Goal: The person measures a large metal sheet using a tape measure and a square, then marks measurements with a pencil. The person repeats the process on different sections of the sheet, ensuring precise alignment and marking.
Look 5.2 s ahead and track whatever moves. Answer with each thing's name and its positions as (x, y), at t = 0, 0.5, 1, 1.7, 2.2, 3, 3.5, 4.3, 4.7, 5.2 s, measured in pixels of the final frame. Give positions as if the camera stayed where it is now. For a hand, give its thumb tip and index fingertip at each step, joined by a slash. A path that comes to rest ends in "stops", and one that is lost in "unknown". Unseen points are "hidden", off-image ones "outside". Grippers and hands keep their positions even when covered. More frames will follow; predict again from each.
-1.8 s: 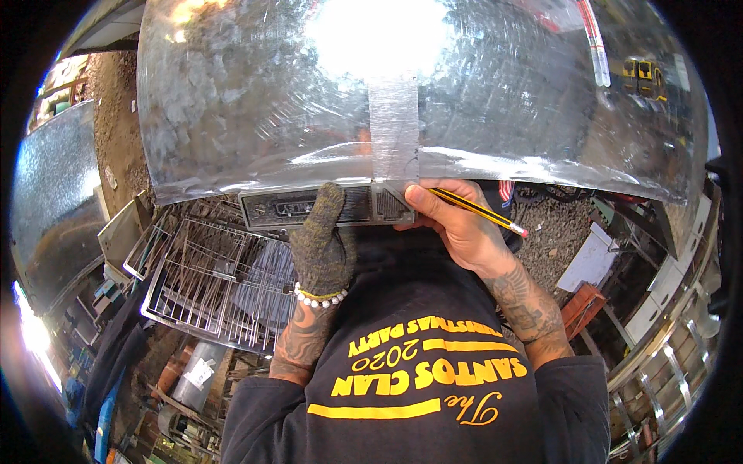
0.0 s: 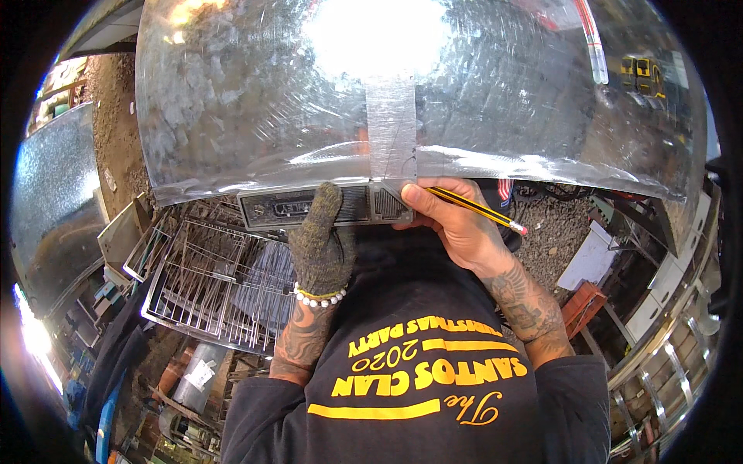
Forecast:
yellow and black pencil: (474, 208) (476, 202) (474, 203) (512, 253) (483, 204) (444, 209) (446, 209) (513, 264) (493, 265) (461, 219)
right hand: (408, 189)/(392, 193) (409, 185)/(395, 185) (408, 186)/(392, 186) (480, 241)/(467, 232) (442, 194)/(454, 174) (415, 201)/(417, 194) (414, 204)/(418, 192) (484, 237)/(489, 242) (450, 240)/(460, 240) (419, 199)/(402, 198)

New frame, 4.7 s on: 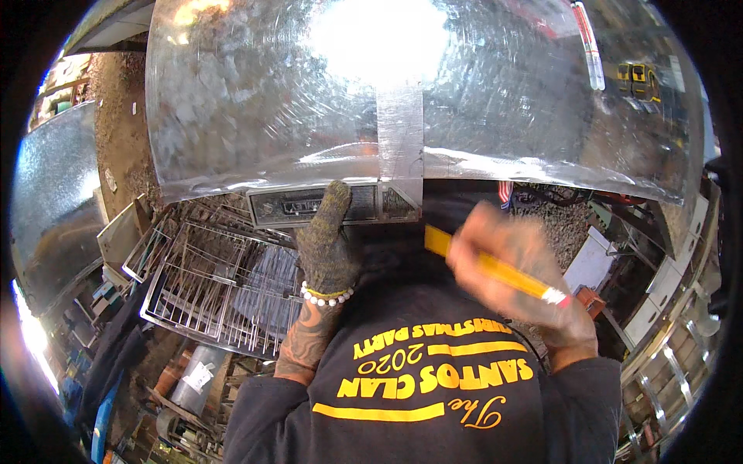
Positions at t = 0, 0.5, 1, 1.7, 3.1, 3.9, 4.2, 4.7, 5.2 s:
metal try square with dark handle: (401, 181) (388, 181) (378, 184) (377, 182) (381, 182) stops
yellow and black pencil: (497, 268) (464, 226) (458, 206) (456, 205) (458, 202) (458, 203) (474, 232) (489, 161) (501, 160)
left hand: (353, 221)/(346, 187) (344, 217)/(334, 186) (330, 214)/(322, 188) (325, 216)/(320, 188) (327, 217)/(324, 185) (329, 215)/(326, 185) (330, 213)/(325, 187) (353, 214)/(348, 180) (338, 216)/(326, 186)
right hand: (455, 245)/(465, 244) (425, 206)/(407, 206) (400, 185)/(381, 176) (397, 185)/(376, 176) (401, 185)/(380, 182) (402, 183)/(379, 183) (419, 215)/(409, 214) (464, 136)/(469, 139) (471, 127)/(475, 135)

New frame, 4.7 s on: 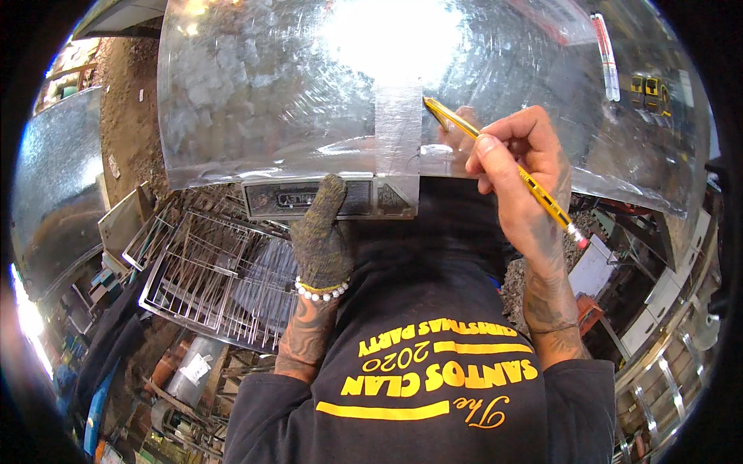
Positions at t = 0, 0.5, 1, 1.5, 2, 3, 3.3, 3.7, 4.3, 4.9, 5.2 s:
metal try square with dark handle: (397, 176) (398, 176) (395, 177) (374, 176) stops
yellow and black pencil: (507, 164) (519, 163) (477, 227) (448, 199) (448, 199) (450, 198) (452, 198) (454, 198) (456, 197) stops
left hand: (365, 208)/(362, 175) (348, 211)/(338, 179) (351, 212)/(334, 181) (325, 207)/(316, 179) (321, 206)/(314, 181) (326, 204)/(315, 180) (326, 204)/(315, 181) (330, 204)/(313, 180) (325, 207)/(312, 179) stops
right hand: (485, 137)/(489, 141) (492, 128)/(496, 137) (456, 217)/(443, 211) (391, 185)/(378, 176) (389, 187)/(378, 176) (390, 186)/(379, 175) (390, 185)/(379, 174) (390, 187)/(380, 167) (392, 184)/(380, 171) stops

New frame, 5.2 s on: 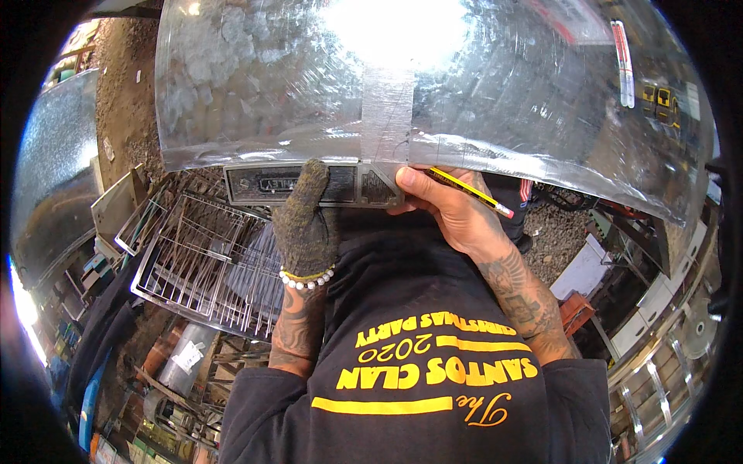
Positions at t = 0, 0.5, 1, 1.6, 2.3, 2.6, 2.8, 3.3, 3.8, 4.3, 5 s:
metal try square with dark handle: (384, 164) (383, 164) (385, 164) (383, 164) (383, 166) (383, 165) (384, 166) (349, 204) (595, 193) (627, 17) (655, 35)
yellow and black pencil: (469, 189) (467, 188) (468, 188) (499, 239) (481, 283) (514, 128) (473, 309) (548, 213) (611, 125) outside (683, 114)
left hand: (322, 196)/(316, 164) (321, 194)/(317, 162) (321, 192)/(319, 163) (322, 193)/(319, 163) (327, 193)/(316, 164) (323, 187)/(319, 161) (328, 191)/(322, 163) (258, 229)/(277, 200) (441, 229)/(441, 177) (155, 115)/(151, 110) (179, 106)/(186, 92)
right hand: (403, 174)/(390, 160) (404, 173)/(390, 159) (404, 176)/(390, 164) (478, 231)/(473, 220) (455, 280)/(459, 273) (489, 108)/(490, 118) (448, 311)/(461, 303) (457, 235)/(481, 203) (551, 181)/(578, 158) (569, 23)/(595, 8) (667, 89)/(674, 96)

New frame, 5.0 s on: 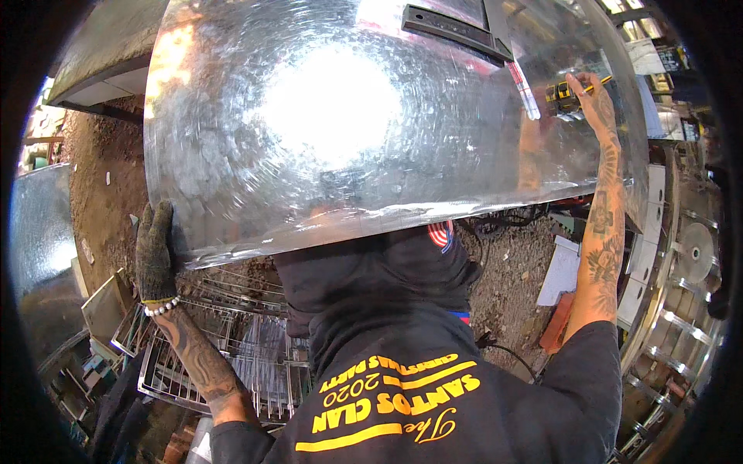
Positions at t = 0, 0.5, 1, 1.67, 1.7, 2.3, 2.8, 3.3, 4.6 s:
yellow and black pencil: (587, 89) (592, 91) (575, 126) (487, 255) (494, 250) (475, 270) (559, 217) (578, 190) (576, 171)
yellow and black tape measure: (565, 96) (579, 99) (571, 143) (408, 278) (410, 285) (448, 310) (540, 249) (560, 215) (535, 180)
left hand: (164, 214)/(167, 202) (191, 220)/(196, 213) (223, 219)/(227, 210) (409, 299)/(395, 251) (414, 311)/(399, 259) (436, 343)/(421, 292) (231, 340)/(208, 320) (153, 306)/(141, 302) (365, 296)/(372, 260)
right hand: (566, 77)/(576, 77) (575, 96)/(585, 87) (582, 130)/(565, 108) (444, 354)/(451, 243) (445, 348)/(454, 249) (434, 352)/(462, 300) (537, 294)/(535, 231) (551, 242)/(574, 209) (523, 185)/(557, 158)

